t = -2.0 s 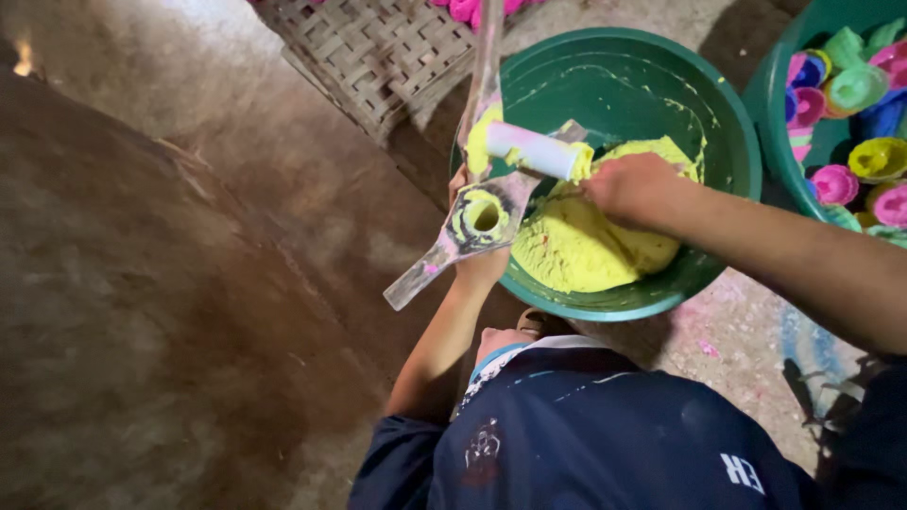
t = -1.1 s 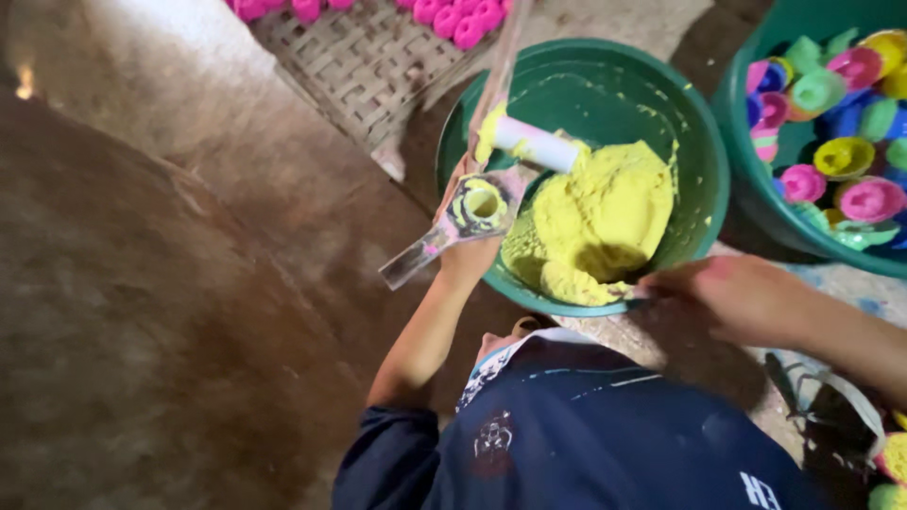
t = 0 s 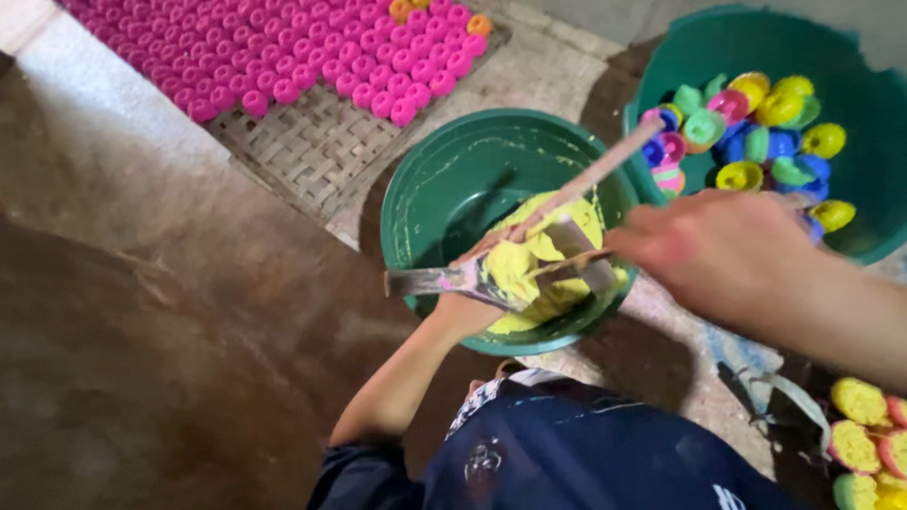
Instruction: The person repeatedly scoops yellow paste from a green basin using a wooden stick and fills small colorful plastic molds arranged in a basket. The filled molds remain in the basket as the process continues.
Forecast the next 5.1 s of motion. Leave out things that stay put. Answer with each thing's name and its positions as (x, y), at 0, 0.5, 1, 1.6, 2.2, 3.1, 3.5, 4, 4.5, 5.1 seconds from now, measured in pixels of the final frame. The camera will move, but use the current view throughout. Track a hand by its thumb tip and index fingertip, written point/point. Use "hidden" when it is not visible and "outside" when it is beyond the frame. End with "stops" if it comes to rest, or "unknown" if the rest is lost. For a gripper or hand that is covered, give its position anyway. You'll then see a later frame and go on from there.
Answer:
wooden press base with brass cylinder: (503, 278) (495, 265) (466, 263) (432, 236) (478, 215) (439, 210) (508, 218) (419, 221) (436, 252) (438, 251)
wooden plunger with white piston: (541, 215) (531, 202) (509, 188) (439, 163) (477, 123) (458, 111) (505, 112) (436, 118) (473, 163) (482, 171)
wooden stick: (574, 262) (541, 259) (558, 240) (523, 221) (535, 238) (538, 198) (523, 177) (602, 187) (587, 194) (590, 188)
left hand: (527, 285)/(525, 229) (510, 279)/(504, 225) (497, 257)/(483, 201) (468, 231)/(423, 176) (495, 211)/(474, 171) (478, 228)/(476, 194) (543, 232)/(482, 158) (453, 251)/(436, 181) (467, 290)/(455, 204) (462, 286)/(462, 225)
right hand: (653, 264)/(612, 251) (603, 280)/(589, 269) (655, 274)/(637, 254) (592, 254)/(554, 202) (552, 259)/(547, 223) (552, 220)/(548, 190) (544, 222)/(531, 180) (606, 213)/(596, 207) (609, 221)/(602, 187) (600, 221)/(583, 212)

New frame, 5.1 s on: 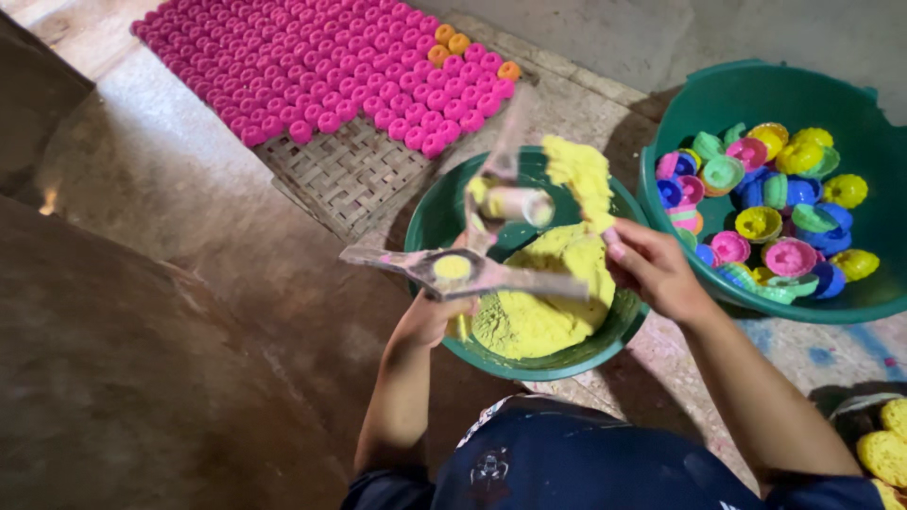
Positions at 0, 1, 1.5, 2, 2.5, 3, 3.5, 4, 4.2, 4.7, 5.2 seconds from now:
wooden press base with brass cylinder: (453, 271) (678, 374) (816, 460) outside outside outside outside outside outside outside outside
wooden plunger with white piston: (496, 195) outside outside outside outside outside outside outside outside outside outside
wooden stick: (598, 213) (635, 275) stops
round basket of colorful molds: (879, 446) (879, 446) (879, 446) (879, 446) outside outside stops
left hand: (476, 304)/(477, 247) (692, 418)/(703, 383) outside/(875, 495) (793, 403)/(782, 362) (805, 397)/(823, 379) outside outside outside outside outside outside
right hand: (608, 243)/(593, 235) (898, 427)/(887, 306) outside outside outside outside outside outside outside outside outside

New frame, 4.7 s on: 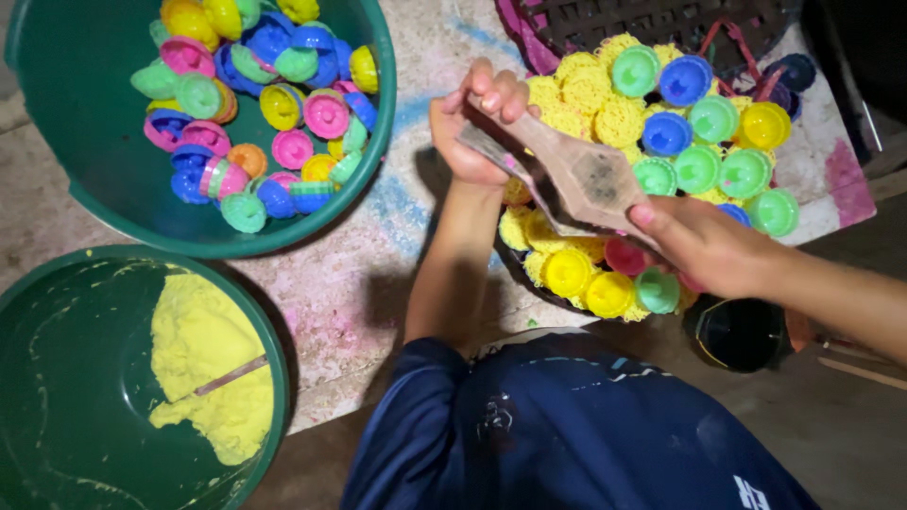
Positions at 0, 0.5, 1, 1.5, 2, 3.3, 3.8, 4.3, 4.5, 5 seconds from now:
wooden press base with brass cylinder: (560, 213) (561, 216) (580, 182) (621, 230) (628, 216) (634, 190) (633, 187) (656, 160) (565, 397) outside
wooden plunger with white piston: (595, 177) (601, 175) (631, 159) (662, 191) (658, 180) (666, 164) (670, 162) (703, 136) (598, 369) outside
round basket of colorful molds: (638, 177) (638, 177) (638, 177) (638, 177) (638, 177) (638, 177) (638, 177) (598, 169) (568, 147) (568, 147)
left hand: (455, 98)/(477, 95) (459, 90)/(480, 89) (515, 142)/(538, 143) (501, 119)/(577, 78) (520, 82)/(550, 111) (542, 57)/(558, 89) (558, 126)/(573, 116) (552, 246)/(564, 184) (625, 401)/(642, 378) outside
right hand: (643, 211)/(636, 241) (637, 200)/(658, 250) (673, 197)/(658, 228) (714, 212)/(683, 266) (703, 201)/(706, 241) (705, 185)/(707, 218) (710, 192)/(708, 209) (748, 187)/(725, 196) (671, 420)/(665, 330) outside

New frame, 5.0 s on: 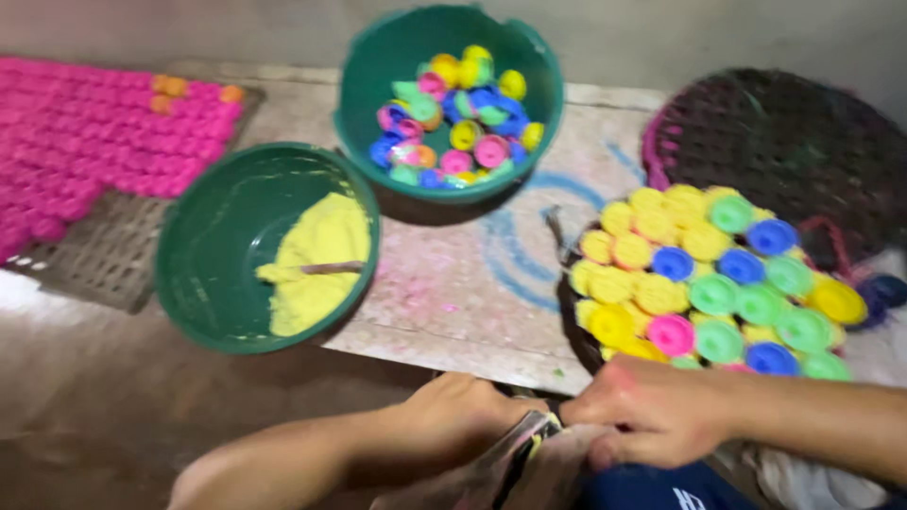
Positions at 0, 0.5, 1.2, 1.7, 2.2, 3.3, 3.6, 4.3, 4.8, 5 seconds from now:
wooden press base with brass cylinder: (510, 446) (274, 356) (174, 279) (287, 288) (232, 263) (268, 279) (276, 270) (276, 283) (365, 274) (459, 288)
wooden plunger with white piston: (564, 465) (345, 283) (144, 224) (305, 235) (199, 201) (272, 219) (280, 210) (242, 185) (408, 215) (482, 291)
wooden stick: (326, 268) (335, 254) (350, 231) (348, 242) (307, 262) (342, 235) (364, 234) (345, 239) (333, 242) (333, 242)
left hand: (519, 458)/(538, 445) (323, 356)/(341, 338) (187, 255)/(141, 232) (304, 290)/(290, 261) (244, 245)/(211, 235) (292, 279)/(271, 248) (301, 285)/(263, 236) (309, 299)/(317, 267) (387, 294)/(382, 267) (473, 305)/(464, 283)
right hand: (598, 464)/(598, 440) (360, 231)/(348, 220) (350, 221)/(352, 224) (309, 271)/(278, 262) (311, 270)/(273, 244) (326, 236)/(303, 229) (302, 253)/(297, 244) (271, 225)/(248, 212) (413, 231)/(415, 173) (487, 301)/(483, 281)

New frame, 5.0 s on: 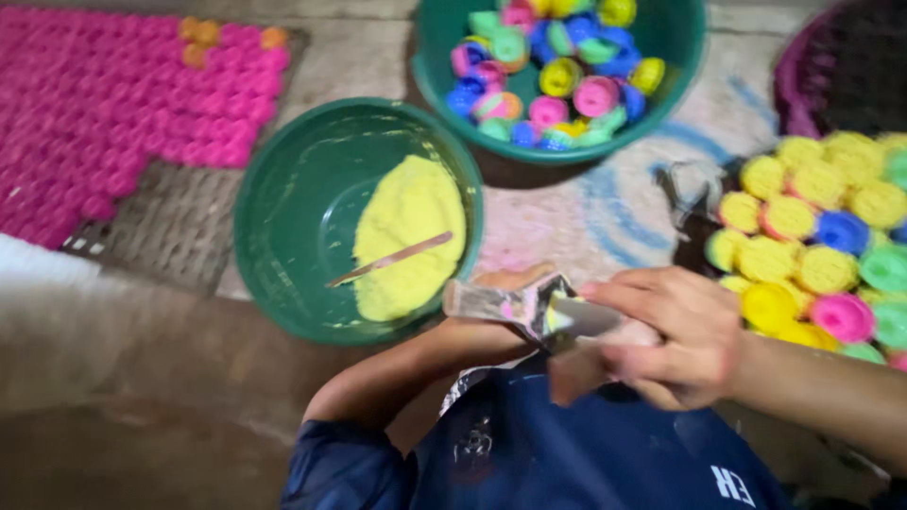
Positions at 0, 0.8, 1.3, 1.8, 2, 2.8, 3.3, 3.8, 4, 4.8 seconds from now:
wooden press base with brass cylinder: (553, 312) (810, 283) (750, 268) (744, 267) (759, 261) (774, 241) (785, 232) (840, 311) (840, 305) (852, 305)
wooden plunger with white piston: (609, 347) outside (823, 261) (803, 256) (823, 250) (830, 233) (863, 251) outside outside (904, 300)
round basket of colorful molds: (822, 255) (822, 255) (822, 255) (822, 255) (822, 255) (822, 255) (786, 257) (775, 254) stops
left hand: (573, 335)/(556, 302) (731, 148)/(830, 98) (688, 140)/(712, 144) (681, 133)/(708, 144) (698, 131)/(724, 140) (712, 111)/(735, 121) (697, 262)/(716, 206) (791, 137)/(839, 173) (786, 148)/(811, 189) (793, 153)/(808, 192)
right hand: (613, 356)/(614, 339) outside/(843, 324) (876, 305)/(809, 339) (846, 300)/(798, 340) (865, 299)/(830, 340) (870, 275)/(832, 322) outside/(841, 300) outside outside/(905, 400) outside

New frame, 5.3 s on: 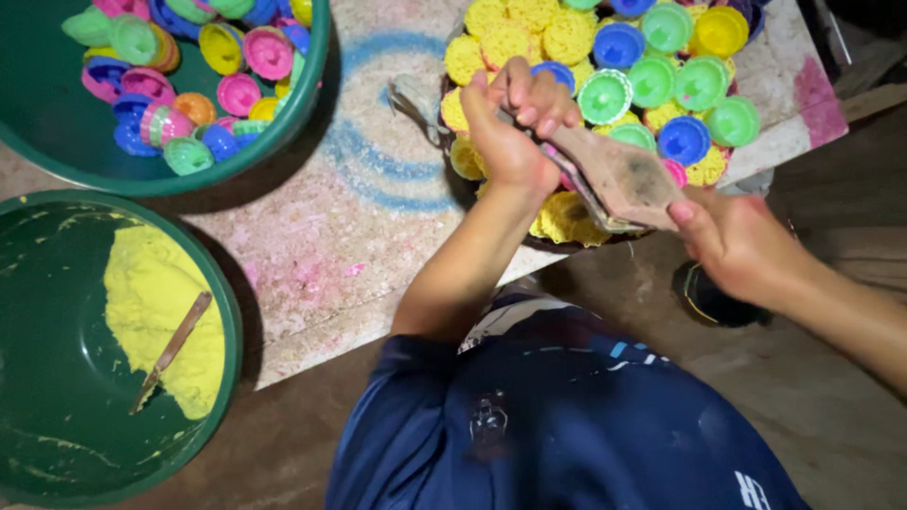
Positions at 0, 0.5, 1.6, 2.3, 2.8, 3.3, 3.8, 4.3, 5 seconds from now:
wooden press base with brass cylinder: (602, 205) (605, 217) outside outside outside outside outside outside outside
wooden plunger with white piston: (633, 181) (644, 196) outside outside outside outside outside outside outside
wooden stick: (173, 348) (173, 348) (173, 348) (173, 348) (170, 344) (176, 328) (182, 310) (191, 288) (146, 315)
left hand: (485, 72)/(519, 109) (520, 117)/(578, 115) outside/(452, 497) outside outside outside outside outside outside
right hand: (682, 208)/(687, 234) (684, 222)/(682, 225) outside/(466, 442) outside (76, 440)/(57, 427) (34, 412)/(53, 398) (99, 430)/(110, 422) outside/(10, 455) outside

